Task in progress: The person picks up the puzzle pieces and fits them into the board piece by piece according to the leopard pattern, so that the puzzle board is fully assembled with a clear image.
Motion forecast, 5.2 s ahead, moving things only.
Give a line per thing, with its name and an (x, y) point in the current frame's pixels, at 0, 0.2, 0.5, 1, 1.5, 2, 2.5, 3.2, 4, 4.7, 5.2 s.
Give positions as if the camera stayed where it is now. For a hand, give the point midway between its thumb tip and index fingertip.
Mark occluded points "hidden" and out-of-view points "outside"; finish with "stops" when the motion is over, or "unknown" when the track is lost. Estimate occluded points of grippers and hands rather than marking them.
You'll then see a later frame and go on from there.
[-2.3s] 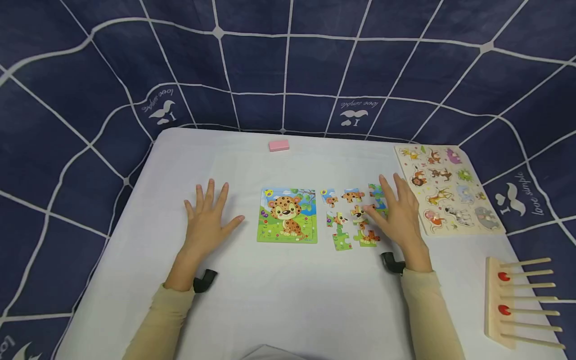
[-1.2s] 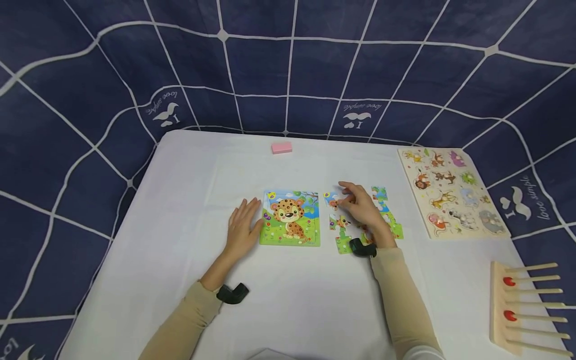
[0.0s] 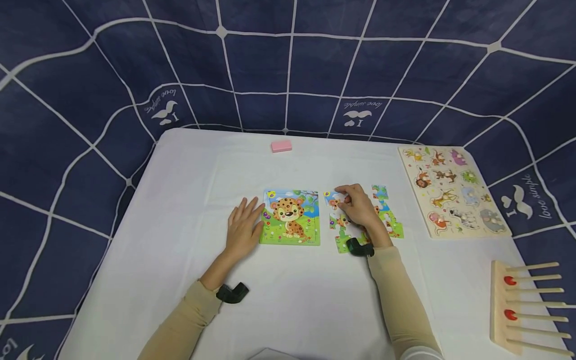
puzzle piece with yellow bird and leopard ear: (332, 199) (332, 199) (332, 196) (326, 194) (289, 196) (272, 199) stops
right hand: (335, 197) (335, 197) (337, 195) (331, 192) (292, 194) (277, 197) (276, 200) (275, 199) (315, 188) (368, 186) (362, 192)

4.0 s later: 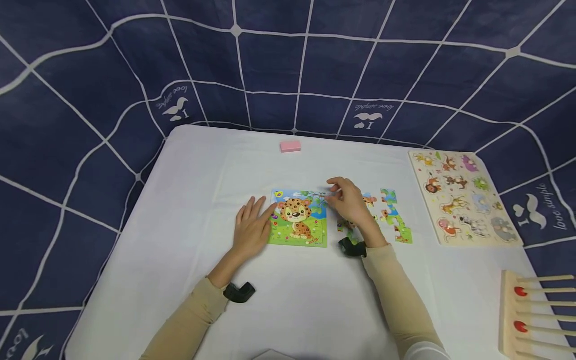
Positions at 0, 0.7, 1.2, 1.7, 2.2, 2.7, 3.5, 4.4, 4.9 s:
puzzle piece with leopard forehead and sky: (368, 200) (368, 200) (368, 200) (365, 200) (366, 199) (368, 195) (334, 190) (297, 197) (295, 199)
right hand: (325, 190) (378, 189) (371, 195) (369, 199) (371, 199) (378, 192) (344, 189) (303, 193) (301, 196)

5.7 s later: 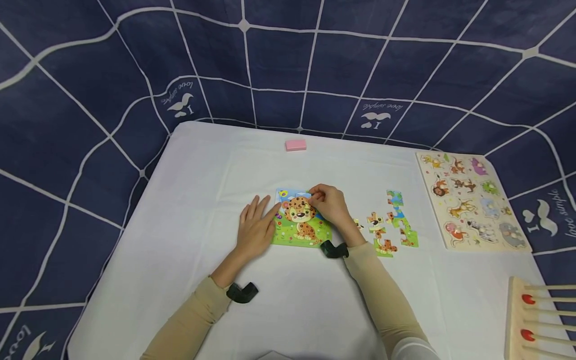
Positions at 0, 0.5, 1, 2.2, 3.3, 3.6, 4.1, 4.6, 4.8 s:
right hand: (306, 197) (305, 198) (305, 201) (411, 184) (397, 196) (397, 198) (399, 198) (404, 194) (397, 193)

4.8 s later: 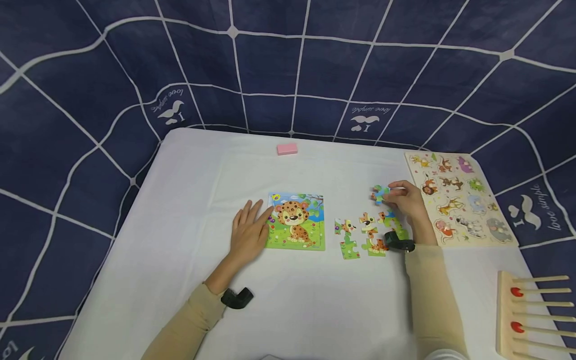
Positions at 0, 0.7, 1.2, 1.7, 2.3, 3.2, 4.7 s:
puzzle piece with blue sky and branch: (382, 192) (332, 196) (314, 201) stops
right hand: (387, 193) (337, 193) (317, 200) (312, 203) (312, 204) (313, 202) (354, 219)

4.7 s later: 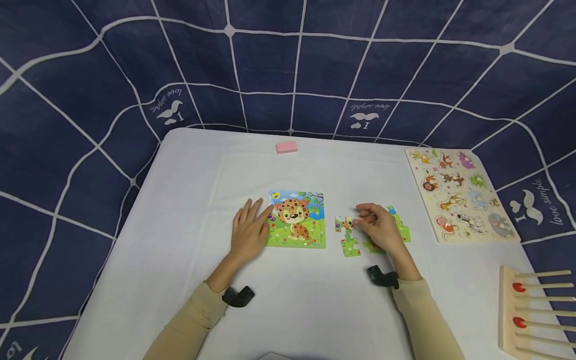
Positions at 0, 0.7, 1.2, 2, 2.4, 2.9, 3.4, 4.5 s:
puzzle piece with butterfly and leopard cheek: (344, 223) (346, 223) (346, 222) (346, 209) (317, 207) (283, 212) (279, 217) (278, 217)
right hand: (354, 217) (347, 225) (348, 225) (349, 210) (319, 207) (284, 215) (280, 215) (279, 219)

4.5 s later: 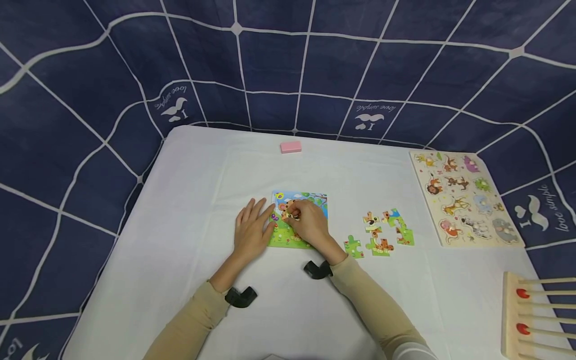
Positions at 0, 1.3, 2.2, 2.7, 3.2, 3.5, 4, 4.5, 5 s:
puzzle piece with leopard face: (371, 221) (371, 221) (371, 221) (371, 221) (371, 221) (373, 221) (374, 221) (375, 220) (377, 209)
right hand: (283, 219) (307, 208) (396, 211) (387, 214) (377, 223) (375, 225) (376, 225) (378, 225) (380, 213)

